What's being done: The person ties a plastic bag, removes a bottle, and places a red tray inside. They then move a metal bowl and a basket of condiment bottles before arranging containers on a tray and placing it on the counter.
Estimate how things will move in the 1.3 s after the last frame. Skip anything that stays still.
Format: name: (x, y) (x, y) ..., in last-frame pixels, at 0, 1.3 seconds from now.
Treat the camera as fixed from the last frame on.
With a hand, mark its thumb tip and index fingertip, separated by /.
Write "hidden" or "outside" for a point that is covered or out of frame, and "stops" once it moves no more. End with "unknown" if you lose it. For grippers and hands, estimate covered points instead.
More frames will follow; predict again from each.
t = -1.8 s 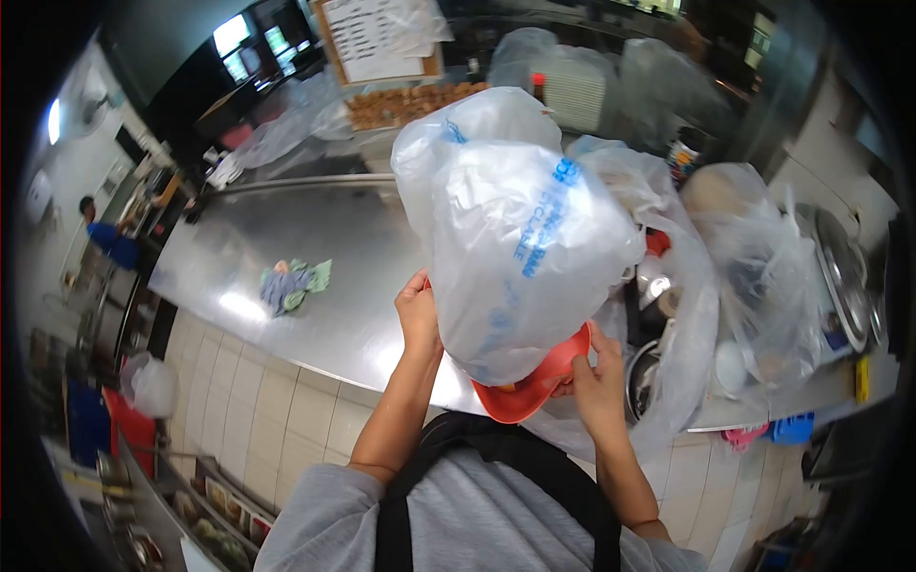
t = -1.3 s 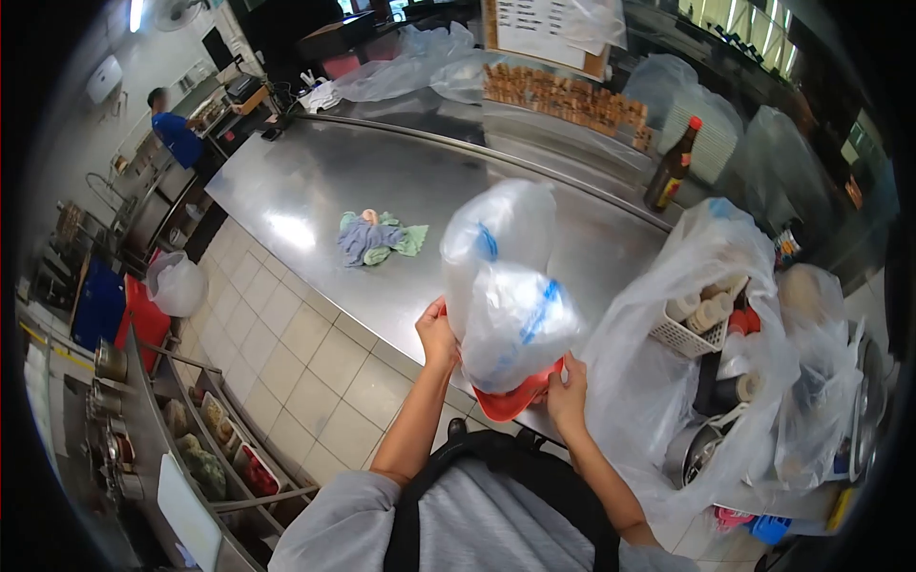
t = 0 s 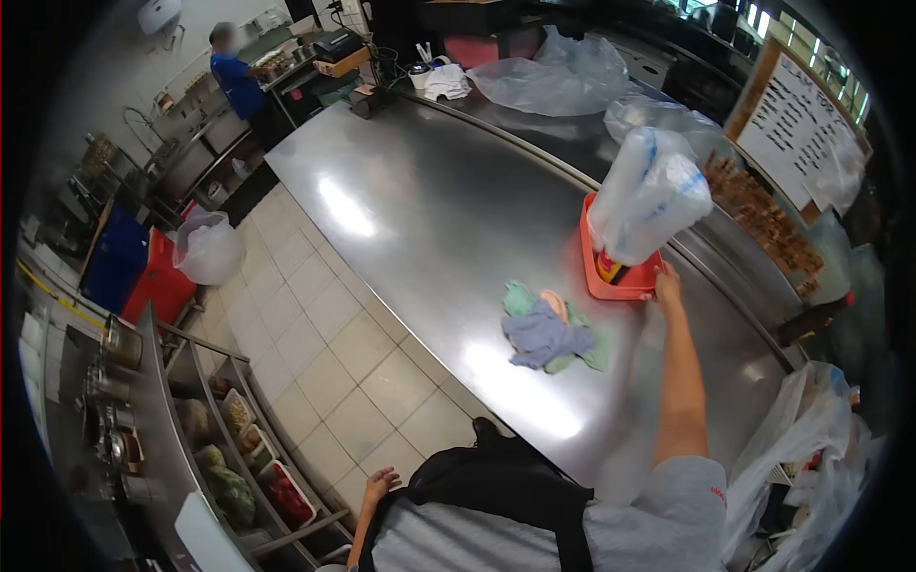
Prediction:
red plastic tray: (615, 266) (454, 152)
large plastic sleeve of containers: (655, 212) (290, 43)
narrow plastic sleeve of cups with blue print: (630, 164) (289, 42)
left hand: (391, 477)/(390, 470) (241, 96)/(246, 73)
right hand: (656, 269)/(652, 263) (456, 163)/(465, 177)

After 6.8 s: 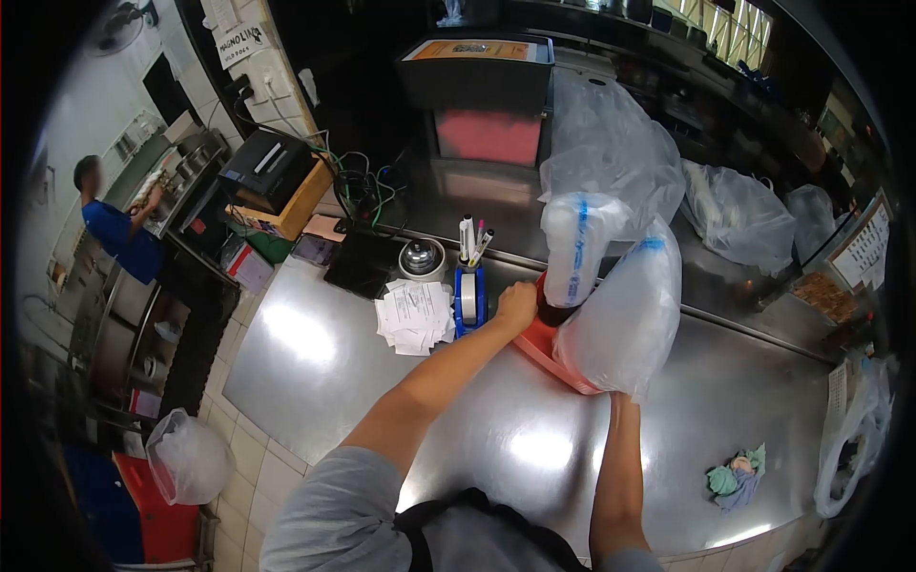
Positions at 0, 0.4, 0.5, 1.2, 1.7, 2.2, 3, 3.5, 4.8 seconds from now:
red plastic tray: (558, 353) (565, 298) (564, 280) (487, 223) (499, 229) (485, 230) (500, 217) stops
large plastic sleeve of containers: (627, 317) (634, 251) (626, 231) (523, 171) (521, 168) (510, 163) (501, 162) stops
narrow plastic sleeve of cups with blue print: (575, 246) (593, 184) (593, 166) (557, 114) (550, 117) (437, 138) (450, 130) stops
green and blue rags: (736, 479) (736, 479) (736, 479) (736, 479) (736, 479) (736, 479) (736, 479) (736, 479) (753, 488)
left hand: (530, 302)/(527, 296) (540, 236)/(538, 235) (536, 220)/(533, 219) (454, 193)/(447, 195) (501, 186)/(501, 149) (461, 202)/(433, 169) (440, 198)/(427, 187) (676, 504)/(706, 471) (741, 497)/(745, 476)

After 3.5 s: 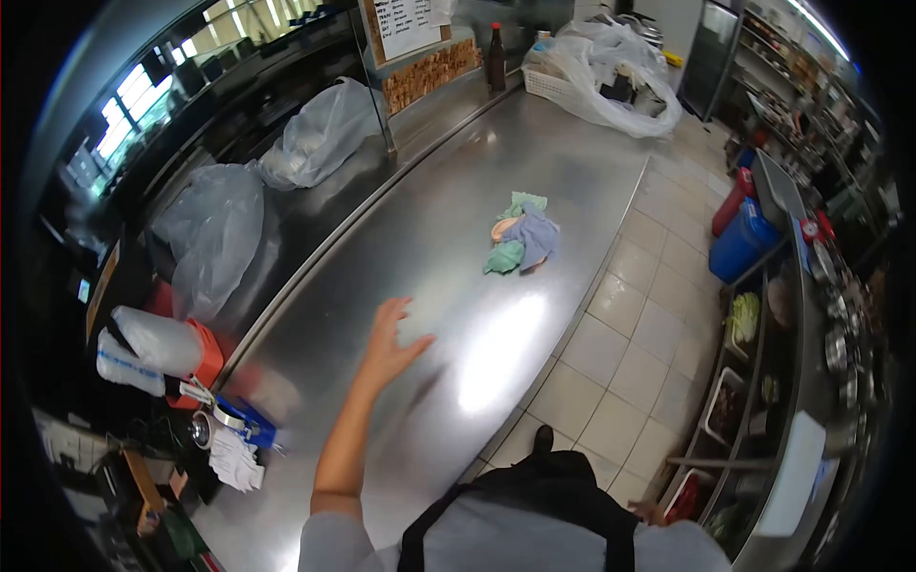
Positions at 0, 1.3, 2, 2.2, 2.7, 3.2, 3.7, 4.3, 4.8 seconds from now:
steel pot with ladles: hidden (645, 107) (645, 107) (645, 107) (645, 105) (642, 106) (638, 84) (620, 79) (590, 172)
large translucent plastic bag: (608, 79) (608, 79) (611, 100) (609, 98) (603, 100) (614, 90) (610, 89) (608, 100) (624, 78)
left hand: (430, 339)/(409, 297) (546, 233)/(524, 224) (646, 94)/(638, 90) (644, 96)/(633, 98) (647, 98)/(639, 95) (646, 99)/(636, 97) (643, 82)/(634, 77) (631, 69)/(622, 68) (616, 172)/(597, 173)
right hand: (629, 503)/(627, 513) (673, 148)/(668, 150) (676, 94)/(674, 85) (675, 91)/(675, 82) (660, 88)/(657, 84) (645, 63)/(645, 63) (653, 84)/(649, 73) (654, 113)/(643, 100) (648, 74)/(642, 70)

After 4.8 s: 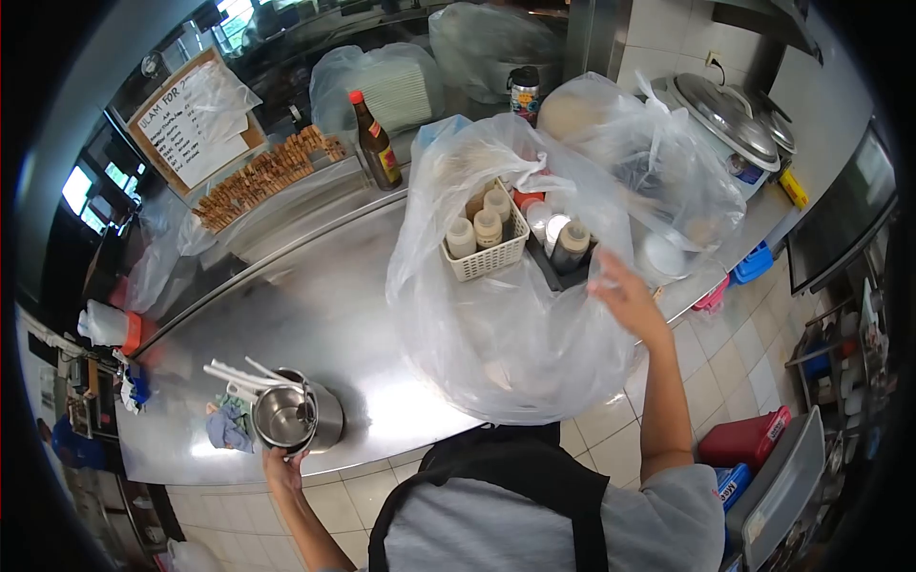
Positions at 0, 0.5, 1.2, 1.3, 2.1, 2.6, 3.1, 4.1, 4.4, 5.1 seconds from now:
steel pot with ladles: (296, 415) (275, 413) stops
large translucent plastic bag: (508, 279) (518, 275) (521, 263) (521, 263) (496, 278) (499, 237) (475, 261) (482, 259) (486, 255) (526, 264)
black tray of condiment jars: (555, 236) (555, 236) (560, 243) (561, 246) (537, 247) stops
left hand: (283, 448)/(275, 429) (285, 451)/(274, 444) (425, 296)/(422, 296) (427, 305)/(423, 305) (363, 282)/(357, 234) (369, 238)/(363, 210) (366, 231)/(366, 220) (368, 255)/(361, 245) (433, 318)/(420, 287) (494, 386)/(506, 360)
right hand: (597, 286)/(602, 260) (620, 265)/(627, 270) (555, 284)/(583, 265) (556, 289)/(584, 268) (551, 238)/(543, 162) (513, 132)/(470, 108) (483, 142)/(479, 135) (478, 148)/(478, 149) (533, 270)/(525, 266) (620, 269)/(652, 263)

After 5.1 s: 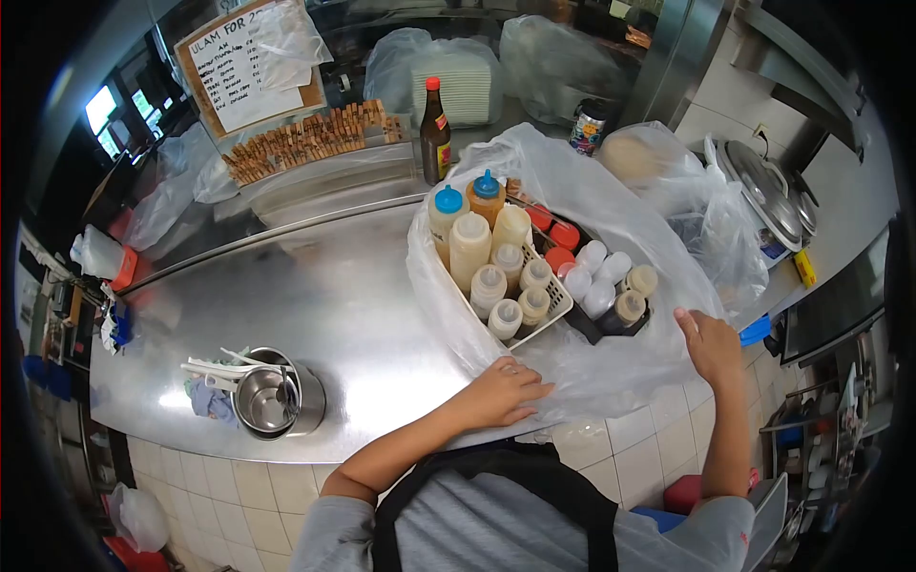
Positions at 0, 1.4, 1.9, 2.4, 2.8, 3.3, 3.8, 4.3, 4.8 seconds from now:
large translucent plastic bag: (565, 293) (520, 306) (527, 297) (526, 298) (526, 298) (526, 298) (526, 298) (520, 290) (513, 294)
black tray of condiment jars: (590, 272) (577, 287) (581, 287) (583, 270) stops
white roll of plastic bags: (520, 221) (520, 221) (520, 221) (520, 221) (519, 204) (557, 197) (608, 252) (547, 374) (536, 363)
left hand: (531, 410)/(549, 387) (605, 199)/(594, 176) (629, 178)/(618, 163) (472, 377)/(460, 365) (367, 508)/(360, 502) (359, 494)/(354, 483) (463, 408)/(463, 391) (458, 339)/(461, 333) (416, 260)/(415, 253)
right hand: (670, 323)/(693, 322) (664, 292)/(641, 291) (661, 286)/(650, 287) (529, 202)/(522, 193) (518, 212)/(513, 200) (582, 186)/(584, 164) (623, 228)/(631, 220) (539, 341)/(542, 342) (547, 307)/(533, 320)

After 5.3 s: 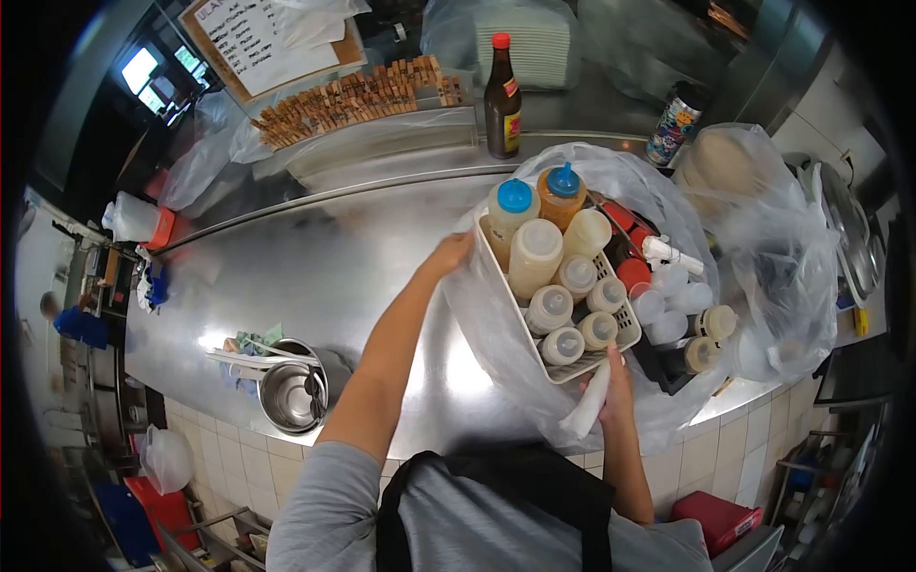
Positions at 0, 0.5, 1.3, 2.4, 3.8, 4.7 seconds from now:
large translucent plastic bag: (572, 300) (584, 297) (508, 312) stops
white basket of squeeze bottles: (554, 282) (555, 281) (551, 280) (501, 274) (185, 358) (177, 323)
white roll of plastic bags: (588, 400) (585, 399) (584, 403) (647, 473) (213, 403) (189, 381)
left hand: (471, 225)/(470, 230) (467, 200)/(470, 198) (507, 203)/(512, 207) (339, 177)/(349, 189) (151, 338)/(156, 337) (165, 338)/(173, 327)
right hand: (615, 344)/(602, 346) (612, 346)/(608, 344) (604, 350)/(613, 333) (638, 380)/(619, 366) (191, 377)/(205, 352) (182, 349)/(186, 351)

